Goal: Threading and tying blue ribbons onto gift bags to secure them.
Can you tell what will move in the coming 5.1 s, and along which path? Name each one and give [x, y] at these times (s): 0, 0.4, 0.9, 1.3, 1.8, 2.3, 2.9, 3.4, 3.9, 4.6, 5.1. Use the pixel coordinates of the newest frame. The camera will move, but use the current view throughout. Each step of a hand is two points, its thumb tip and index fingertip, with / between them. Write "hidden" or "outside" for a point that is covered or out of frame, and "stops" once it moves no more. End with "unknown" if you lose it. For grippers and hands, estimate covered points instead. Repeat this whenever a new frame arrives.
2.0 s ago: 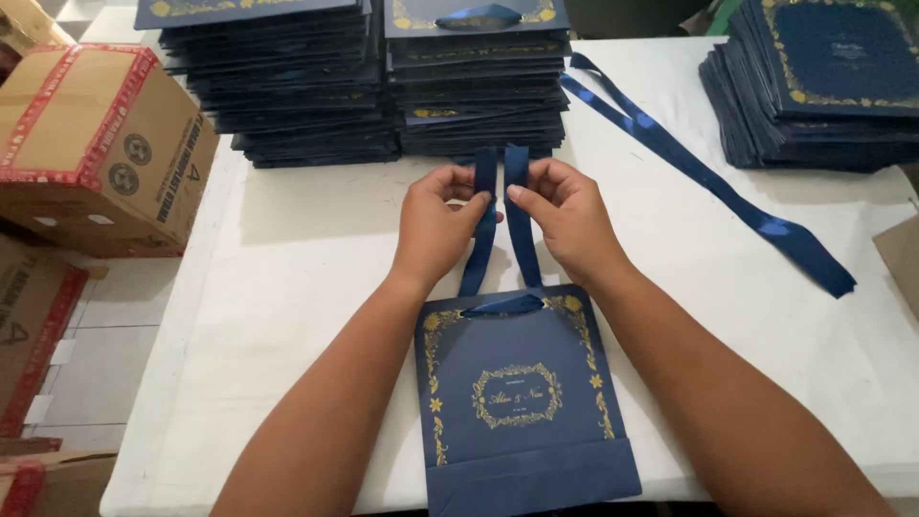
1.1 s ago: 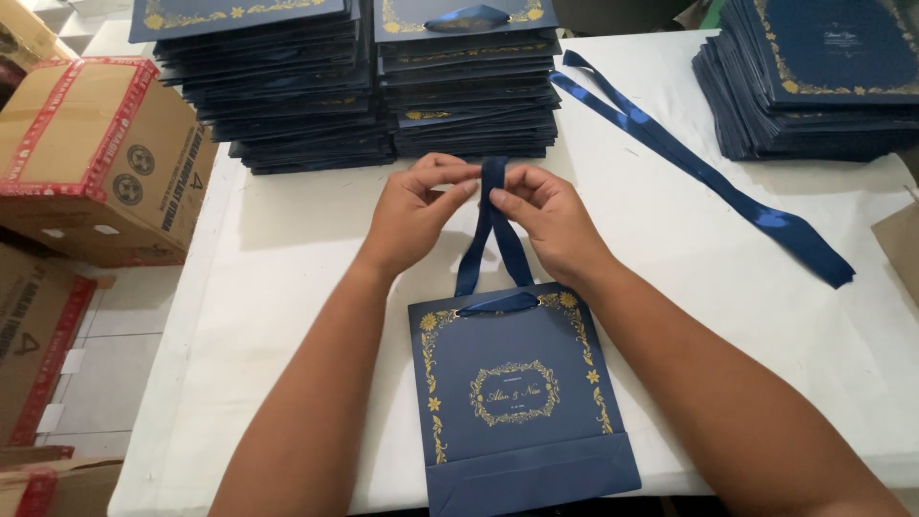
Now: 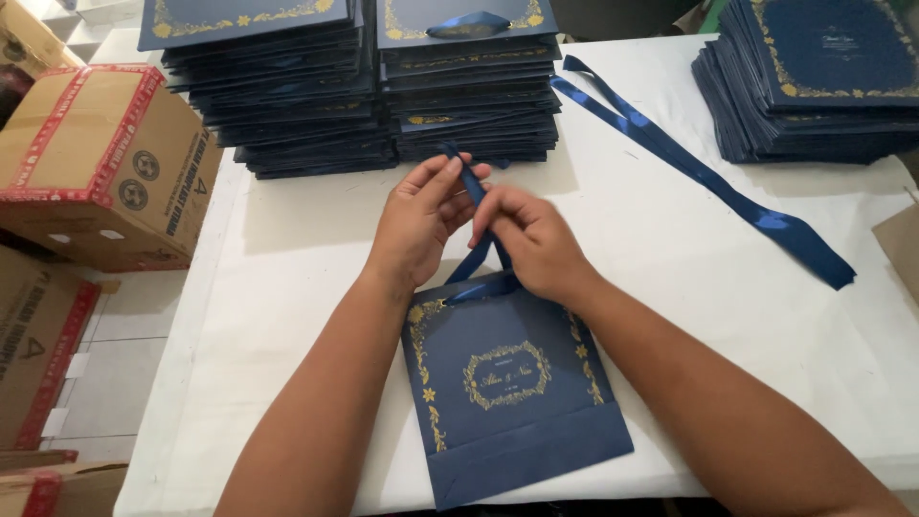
navy gift bag with gold border: [511, 382] [532, 307] [520, 318] [508, 335] [512, 334] [510, 330] [514, 326] [516, 326] [517, 325] [519, 325] [520, 318]
blue satin ribbon: [481, 215] [487, 186] [481, 217] [470, 226] [470, 231] [465, 227] [473, 218] [475, 217] [475, 216] [488, 217] [491, 215]
left hand: [457, 161]/[468, 153] [462, 167]/[467, 163] [462, 226]/[470, 162] [457, 238]/[451, 165] [472, 234]/[445, 151] [459, 225]/[429, 162] [470, 226]/[440, 122] [477, 226]/[463, 131] [469, 225]/[471, 147] [480, 228]/[485, 151] [488, 200]/[488, 179]
right hand: [488, 209]/[479, 222] [496, 199]/[505, 198] [478, 210]/[481, 217] [466, 238]/[470, 243] [478, 235]/[472, 241] [478, 218]/[480, 224] [481, 223]/[479, 233] [487, 222]/[484, 238] [493, 221]/[485, 233] [489, 216]/[480, 193] [498, 209]/[500, 203]

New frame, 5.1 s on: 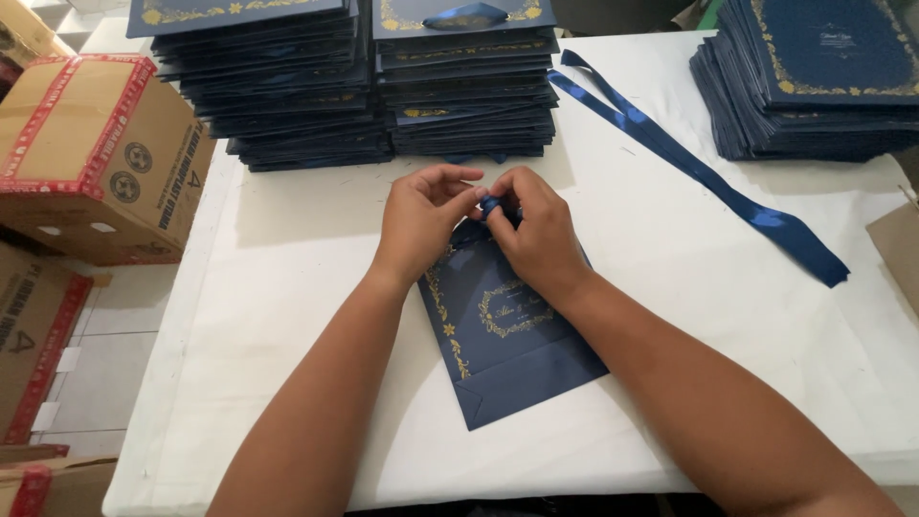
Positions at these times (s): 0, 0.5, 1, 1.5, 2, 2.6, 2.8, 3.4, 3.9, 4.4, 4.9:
blue satin ribbon: [488, 210] [487, 211] [482, 217] [474, 231] [477, 198] [476, 202] [476, 199] [496, 194] [496, 194] [508, 201] [504, 217]
left hand: [486, 194]/[486, 174] [485, 204]/[485, 189] [477, 220]/[480, 209] [464, 216]/[472, 213] [463, 180]/[466, 183] [469, 174]/[473, 177] [466, 171]/[470, 174] [497, 208]/[503, 204] [498, 212]/[503, 203] [493, 210]/[501, 205] [502, 210]/[505, 211]
right hand: [496, 204]/[497, 198] [485, 196]/[492, 197] [483, 207]/[487, 204] [475, 217]/[481, 213] [486, 200]/[480, 190] [479, 206]/[475, 213] [477, 206]/[475, 211] [498, 186]/[504, 184] [501, 180]/[505, 177] [491, 206]/[502, 197] [499, 196]/[507, 190]

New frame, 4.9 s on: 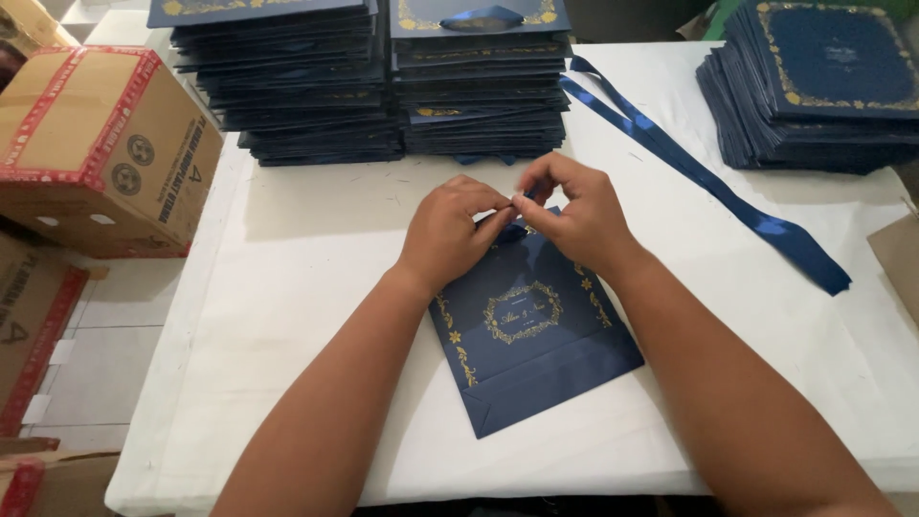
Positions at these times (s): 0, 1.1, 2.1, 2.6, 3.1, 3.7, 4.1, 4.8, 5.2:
navy gift bag with gold border: [528, 319] [528, 321] [527, 320] [625, 349] [648, 478] [638, 399] [618, 375] [632, 199] outside
blue satin ribbon: [514, 218] [511, 203] [508, 198] [704, 243] [694, 507] [721, 454] [643, 375] hidden hidden
left hand: [512, 211]/[515, 212] [512, 205]/[512, 222] [490, 197]/[485, 190] [577, 364]/[566, 323] outside [605, 502]/[596, 495] [554, 386]/[538, 319] [678, 353]/[648, 332] [537, 275]/[547, 237]
right hand: [510, 197]/[518, 192] [530, 176]/[530, 169] [533, 174]/[530, 170] [815, 152]/[889, 110] [702, 448]/[670, 435] [719, 485]/[737, 427] [726, 387]/[761, 290] [714, 280]/[662, 229] outside

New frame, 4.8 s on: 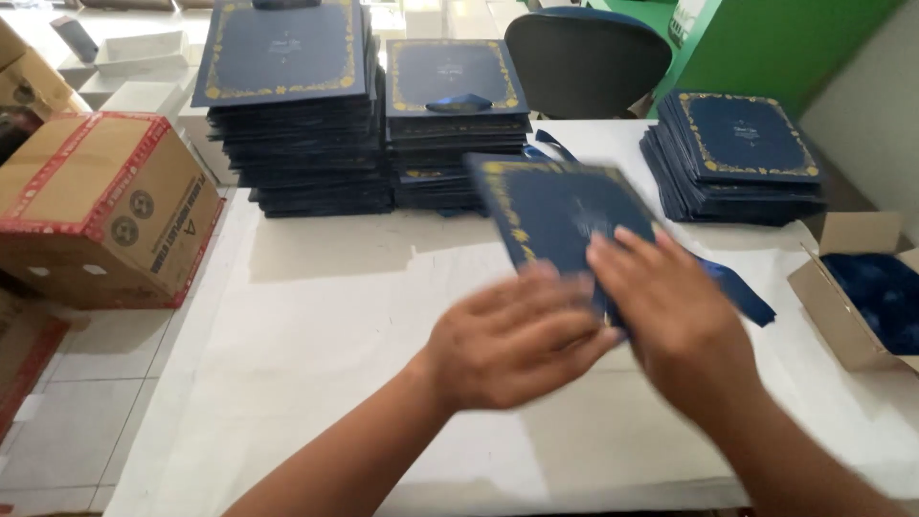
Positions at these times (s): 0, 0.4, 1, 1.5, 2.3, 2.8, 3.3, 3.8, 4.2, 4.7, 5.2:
navy gift bag with gold border: [574, 230] [506, 39] [449, 78] [450, 87] [454, 105] [463, 103] [470, 118] [470, 99] [464, 99] [459, 99] [464, 92]
left hand: [607, 340]/[582, 322] [509, 302]/[516, 269] [502, 283]/[496, 237] [495, 263]/[501, 194] [486, 255]/[483, 191] [486, 258]/[483, 191] [483, 251]/[483, 190] [485, 256]/[483, 190] [482, 255]/[478, 194] [483, 263]/[478, 196] [491, 260]/[507, 208]
right hand: [639, 290]/[596, 251] [534, 66]/[487, 25] [442, 39]/[443, 18] [387, 25]/[424, 30] [387, 62]/[436, 56] [396, 52]/[420, 62] [393, 67]/[431, 81] [444, 58]/[444, 21] [452, 167]/[445, 108] [452, 189]/[435, 105] [645, 165]/[698, 108]

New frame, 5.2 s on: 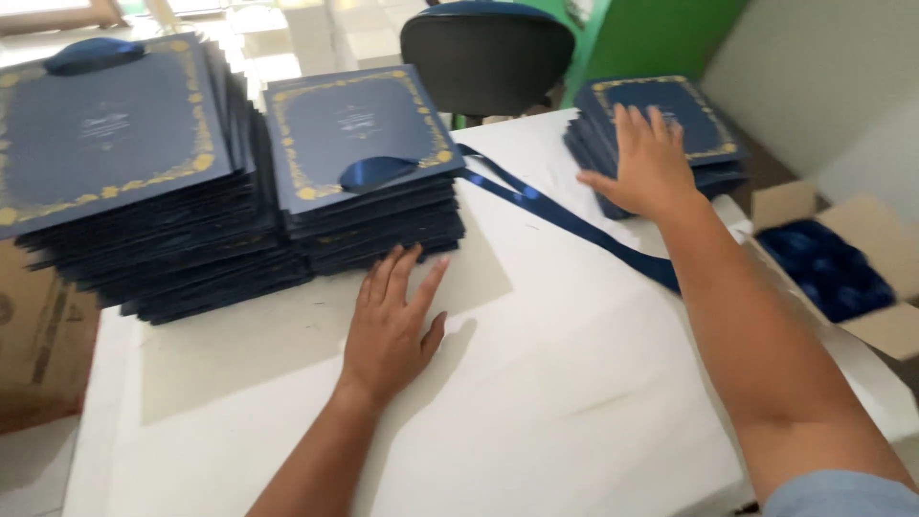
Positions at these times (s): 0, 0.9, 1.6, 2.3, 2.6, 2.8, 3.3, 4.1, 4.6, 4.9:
navy gift bag with gold border: [661, 121] [507, 417] [460, 451] [461, 459] [461, 460] [460, 460] [469, 465] [460, 456] stops
blue satin ribbon: [582, 227] [582, 227] [593, 230] [594, 226] [594, 220] [597, 226] [498, 261] [593, 291] [586, 307] [584, 307]
left hand: [440, 314]/[445, 258] [508, 425]/[504, 348] [476, 458]/[467, 371] [484, 455]/[469, 360] [482, 457]/[469, 361] [482, 456]/[470, 359] [490, 413]/[447, 312] [463, 377]/[453, 382] [439, 357]/[428, 317] [448, 366]/[449, 358]
right hand: [578, 177]/[620, 110] outside/[520, 476] [599, 228]/[608, 215] [596, 238]/[603, 234] [606, 225]/[609, 225] [599, 237]/[605, 218] [512, 340]/[486, 344] [451, 387]/[422, 352] [464, 356]/[461, 355] [458, 366]/[458, 358]

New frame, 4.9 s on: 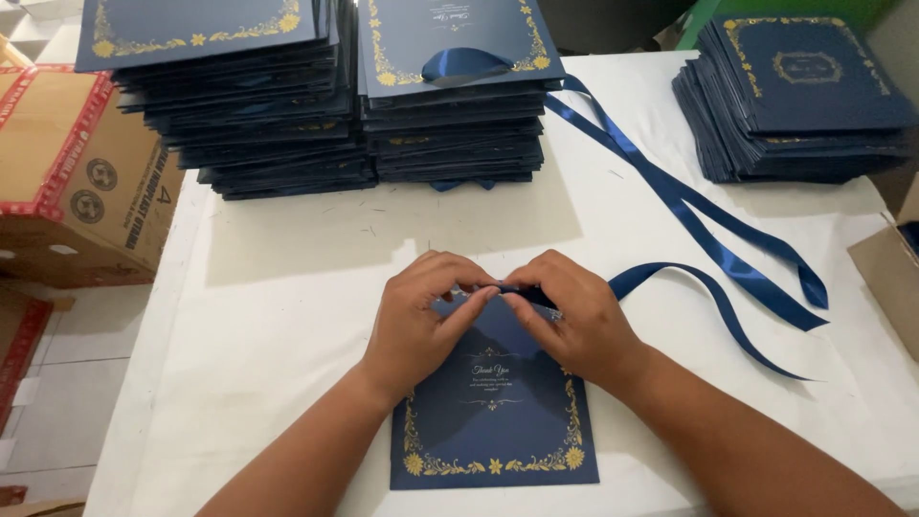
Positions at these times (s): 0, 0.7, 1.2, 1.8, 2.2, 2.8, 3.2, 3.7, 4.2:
navy gift bag with gold border: [491, 382] [491, 382] [491, 382] [491, 382] [491, 382] [491, 382] [491, 382] [484, 395] [485, 426]
left hand: [494, 290]/[497, 282] [493, 292]/[498, 284] [494, 294]/[502, 285] [499, 295]/[504, 282] [490, 290]/[498, 281] [494, 294]/[496, 278] [502, 293]/[501, 278] [487, 325]/[489, 272] [449, 312]/[485, 313]
right hand: [505, 292]/[506, 284] [504, 292]/[505, 284] [510, 289]/[505, 289] [508, 293]/[502, 290] [508, 292]/[505, 293] [507, 284]/[507, 287] [508, 285]/[511, 286] [509, 305]/[520, 305] [497, 324]/[512, 330]

